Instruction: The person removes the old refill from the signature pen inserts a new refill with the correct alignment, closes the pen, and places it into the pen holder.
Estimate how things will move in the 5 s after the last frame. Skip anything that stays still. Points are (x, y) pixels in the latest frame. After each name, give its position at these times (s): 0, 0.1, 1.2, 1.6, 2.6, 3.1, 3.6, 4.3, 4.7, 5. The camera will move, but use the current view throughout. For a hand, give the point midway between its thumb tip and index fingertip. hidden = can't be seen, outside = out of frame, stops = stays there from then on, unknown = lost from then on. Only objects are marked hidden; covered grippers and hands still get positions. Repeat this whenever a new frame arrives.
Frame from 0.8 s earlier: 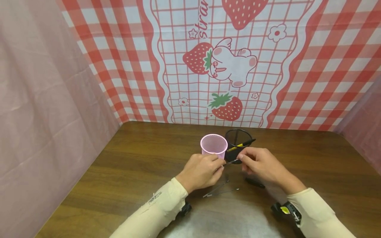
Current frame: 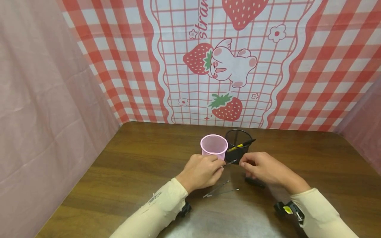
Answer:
black pen grip section: (254, 182) (254, 182) (249, 182) (248, 177) (244, 165) (240, 163) stops
right hand: (244, 166) (244, 166) (251, 180) (251, 177) (247, 167) (245, 166) (244, 165) (241, 165) (240, 165) (237, 165)

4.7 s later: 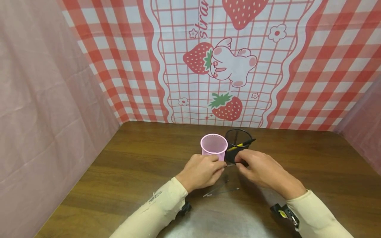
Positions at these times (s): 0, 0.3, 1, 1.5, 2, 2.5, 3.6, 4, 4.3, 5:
black pen grip section: (242, 163) (240, 163) (236, 166) (235, 166) (236, 168) (236, 167) (234, 167) (234, 166) (234, 163) (235, 162)
right hand: (240, 165) (237, 164) (234, 167) (232, 167) (231, 167) (232, 167) (232, 161) (234, 159) (240, 158) (241, 163)

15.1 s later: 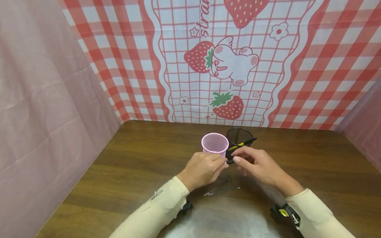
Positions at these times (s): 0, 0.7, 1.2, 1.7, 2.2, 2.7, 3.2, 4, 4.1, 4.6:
white pen barrel: (225, 163) (225, 163) (226, 164) (224, 163) (225, 163) (229, 162) (232, 161) (235, 158) stops
black pen grip section: (232, 161) (236, 160) (232, 164) (234, 160) (235, 159) (241, 157) (244, 155) (252, 149) (251, 149) (256, 148)
right hand: (236, 158) (236, 162) (237, 163) (234, 161) (236, 160) (242, 156) (245, 153) (251, 148) (251, 148) (255, 146)

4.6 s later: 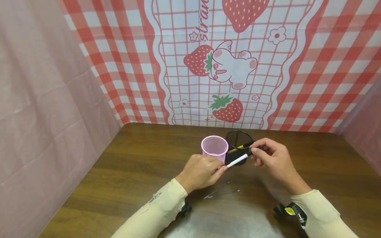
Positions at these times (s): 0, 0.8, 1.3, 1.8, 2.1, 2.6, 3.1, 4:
white pen barrel: (237, 161) (242, 157) (244, 151) (247, 148) (248, 144) (248, 140) (246, 144) (238, 147)
black pen grip section: (255, 150) (264, 147) (267, 143) (271, 142) (272, 140) (272, 139) (266, 139) (251, 144)
right hand: (255, 149) (263, 144) (267, 140) (271, 138) (271, 137) (271, 135) (264, 138) (254, 141)

